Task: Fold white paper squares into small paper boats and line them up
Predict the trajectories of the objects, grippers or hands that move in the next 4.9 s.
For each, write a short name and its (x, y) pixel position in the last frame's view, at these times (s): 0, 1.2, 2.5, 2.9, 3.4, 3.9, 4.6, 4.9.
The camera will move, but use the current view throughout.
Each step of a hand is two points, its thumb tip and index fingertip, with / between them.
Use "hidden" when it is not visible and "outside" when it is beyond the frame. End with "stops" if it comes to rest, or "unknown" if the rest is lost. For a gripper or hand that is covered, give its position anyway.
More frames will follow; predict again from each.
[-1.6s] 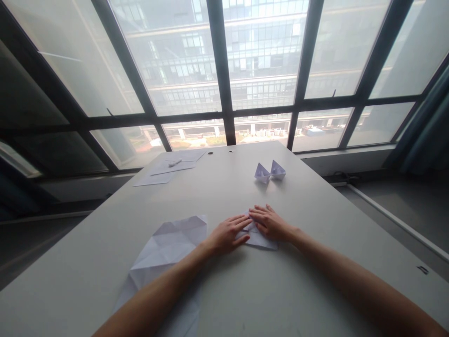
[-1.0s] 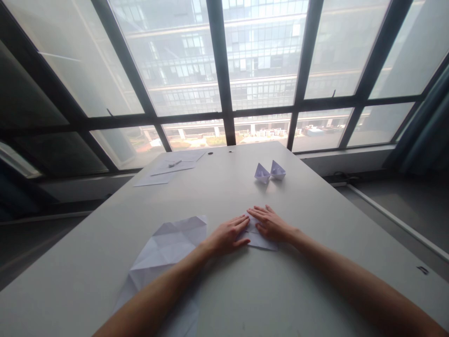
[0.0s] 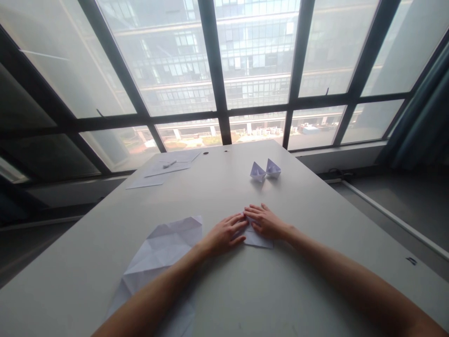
white paper folded into a triangular hat shape: (250, 231) (250, 231) (245, 222) stops
left hand: (245, 238)/(250, 223) (246, 239)/(250, 224) (242, 229)/(244, 226) (236, 225)/(240, 220) (236, 223)/(240, 225) (243, 231)/(249, 223) stops
right hand: (253, 224)/(243, 213) (253, 222)/(246, 211) (250, 229)/(252, 228) (255, 216)/(248, 212) (256, 217)/(253, 220) (252, 222)/(247, 224) (255, 216)/(252, 218) (254, 217)/(252, 219)

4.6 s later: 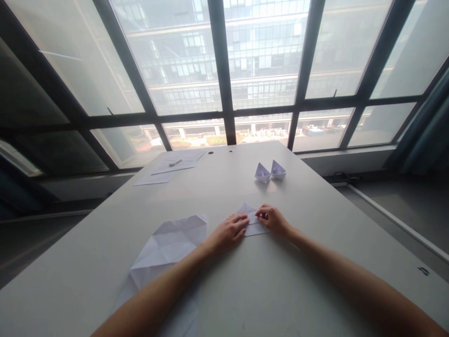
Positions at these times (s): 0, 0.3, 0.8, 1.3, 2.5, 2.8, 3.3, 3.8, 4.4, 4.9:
left hand: (245, 231)/(253, 222) (245, 231)/(253, 222) (245, 231)/(253, 222) (245, 231)/(253, 221) (242, 225)/(247, 212) (236, 221)/(236, 210) (237, 221)/(238, 212) (237, 220)/(241, 213) (238, 220)/(243, 215) (237, 216)/(238, 216)
right hand: (259, 217)/(256, 218) (258, 218)/(255, 220) (257, 218)/(255, 220) (257, 218)/(255, 220) (257, 219)/(255, 221) (257, 220)/(255, 220) (258, 217)/(256, 211) (259, 215)/(255, 203) (261, 213)/(257, 212) (260, 210)/(259, 211)

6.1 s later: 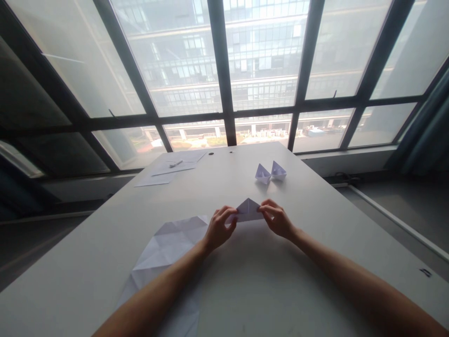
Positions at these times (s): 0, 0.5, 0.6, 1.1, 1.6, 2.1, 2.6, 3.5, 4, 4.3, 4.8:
left hand: (235, 217)/(238, 215) (236, 222)/(242, 221) (238, 224)/(246, 225) (240, 224)/(249, 218) (240, 223)/(243, 215) (240, 226)/(240, 211) (239, 225)/(240, 209) (238, 226)/(242, 210) (235, 220)/(233, 211) (234, 220)/(233, 217) (234, 218)/(234, 220)
right hand: (263, 212)/(258, 214) (262, 217)/(257, 215) (261, 218)/(255, 219) (256, 223)/(252, 226) (258, 221)/(253, 210) (259, 222)/(255, 206) (259, 221)/(257, 200) (260, 219)/(256, 203) (262, 216)/(258, 203) stops

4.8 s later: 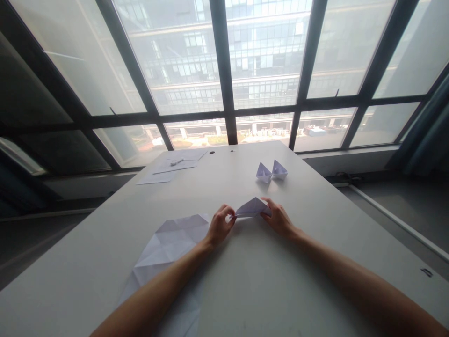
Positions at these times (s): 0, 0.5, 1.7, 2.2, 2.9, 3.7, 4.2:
right hand: (263, 214)/(260, 199) (263, 214)/(259, 199) (263, 214)/(259, 199) (262, 214)/(259, 200) (263, 208)/(261, 210) (274, 196)/(268, 199) (267, 208)/(268, 199)

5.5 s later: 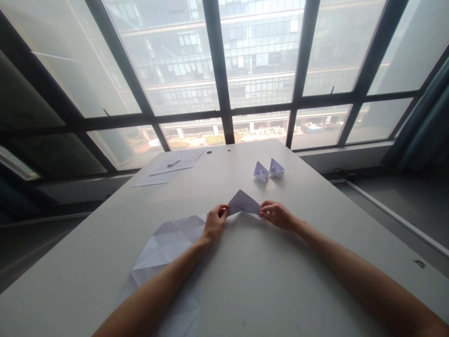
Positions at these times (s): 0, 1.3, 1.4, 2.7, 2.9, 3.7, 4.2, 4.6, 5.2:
white paper folded into a triangular hat shape: (242, 203) (245, 202) (245, 202) (250, 206) (252, 209) (250, 210) (250, 220) stops
left hand: (230, 210)/(231, 209) (232, 211)/(233, 209) (232, 211)/(233, 210) (236, 218)/(240, 217) (240, 222)/(243, 221) (237, 222)/(244, 219) (243, 232)/(252, 227) (244, 235)/(254, 224) (245, 234)/(254, 223)
right hand: (261, 214)/(261, 218) (268, 200)/(271, 196) (268, 200)/(270, 198) (271, 201)/(268, 194) (272, 202)/(269, 195) (271, 203)/(265, 193) (267, 206)/(265, 209) (257, 215)/(253, 209) (254, 216)/(257, 202)

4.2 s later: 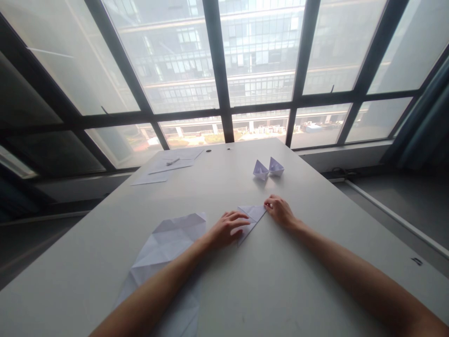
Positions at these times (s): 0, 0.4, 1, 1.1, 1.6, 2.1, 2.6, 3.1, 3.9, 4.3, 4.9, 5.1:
right hand: (266, 205)/(264, 208) (256, 214)/(253, 207) (254, 215)/(256, 201) (254, 214)/(257, 201) (256, 212)/(257, 198) (256, 214)/(255, 202) (261, 210)/(263, 199) (254, 216)/(254, 203) (258, 213)/(256, 206) (257, 213)/(257, 210) stops

